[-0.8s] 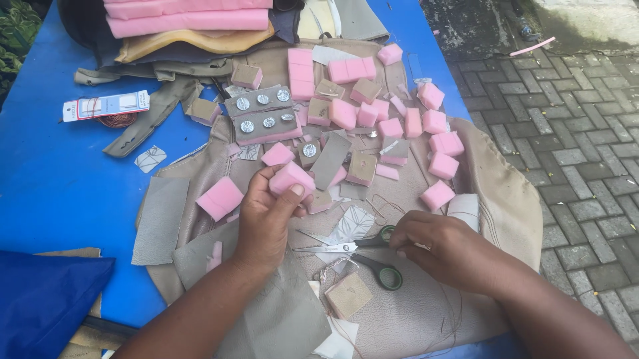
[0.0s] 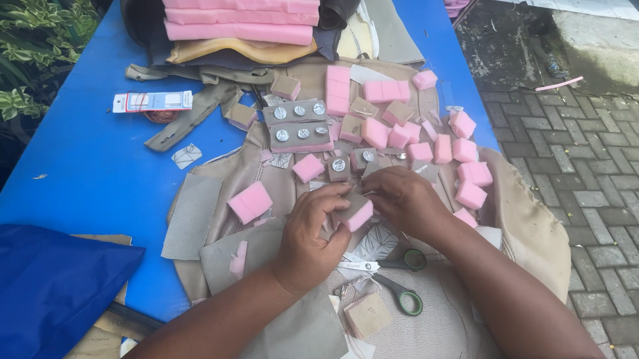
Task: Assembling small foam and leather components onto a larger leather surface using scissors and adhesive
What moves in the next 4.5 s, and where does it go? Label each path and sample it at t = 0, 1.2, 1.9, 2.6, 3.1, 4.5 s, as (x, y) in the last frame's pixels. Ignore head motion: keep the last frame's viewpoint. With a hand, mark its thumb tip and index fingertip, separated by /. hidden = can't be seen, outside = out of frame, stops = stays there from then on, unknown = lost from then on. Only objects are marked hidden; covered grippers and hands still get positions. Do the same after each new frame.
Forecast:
pink foam cube with leather backing: (355, 211) (332, 196) (346, 210) (353, 219) (355, 229) (349, 204)
small crumpled glue tube: hidden (361, 254) (390, 199) (379, 213) (364, 216) (368, 225)
small grey leather strip: (372, 171) (371, 185) stops
left hand: (340, 217)/(348, 204) (333, 205)/(329, 185) (348, 218)/(351, 193) (353, 221)/(359, 205) (352, 217)/(354, 215) (352, 220)/(347, 189)
right hand: (369, 195)/(360, 188) (372, 252)/(367, 249) (393, 211)/(384, 192) (381, 209)/(384, 195) (370, 224)/(371, 199) (369, 216)/(365, 213)

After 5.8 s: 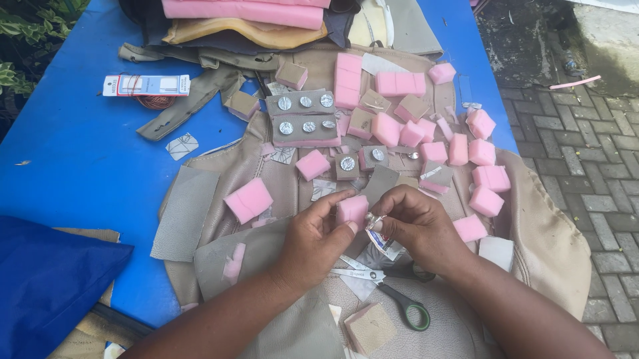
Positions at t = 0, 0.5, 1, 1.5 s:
small crumpled glue tube: (380, 237) (385, 248) (395, 240) (387, 242)
left hand: (348, 224)/(349, 192) (359, 233)/(360, 199) (352, 228)/(356, 201) (357, 227)/(364, 219)
right hand: (374, 221)/(376, 215) (377, 229)/(381, 224) (384, 223)/(391, 214) (374, 225)/(381, 217)

